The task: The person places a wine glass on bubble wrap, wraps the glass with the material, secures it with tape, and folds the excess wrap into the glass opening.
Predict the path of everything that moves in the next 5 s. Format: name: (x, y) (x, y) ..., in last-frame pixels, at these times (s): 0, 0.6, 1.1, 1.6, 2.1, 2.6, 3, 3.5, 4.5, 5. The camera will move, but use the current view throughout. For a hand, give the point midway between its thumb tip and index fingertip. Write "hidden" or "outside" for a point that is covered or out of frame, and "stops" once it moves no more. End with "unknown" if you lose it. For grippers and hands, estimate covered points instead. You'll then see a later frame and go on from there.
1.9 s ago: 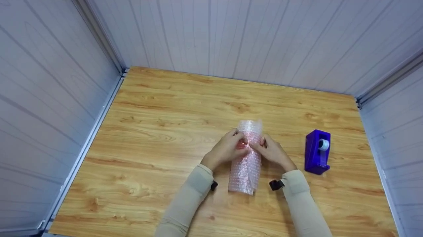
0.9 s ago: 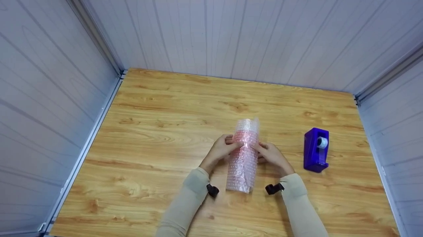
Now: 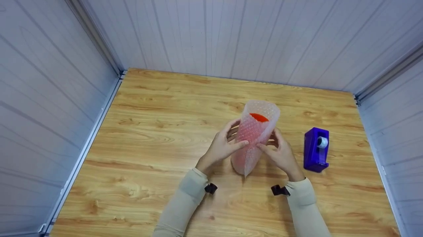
red wine glass in bubble wrap: (253, 138) (257, 140) (258, 143) (258, 143) (255, 145) stops
left hand: (243, 129) (245, 135) (248, 137) (244, 141) (247, 144) stops
right hand: (259, 134) (261, 140) (263, 141) (268, 145) (263, 149) (260, 149) (261, 150) (260, 150) (259, 146) (259, 146)

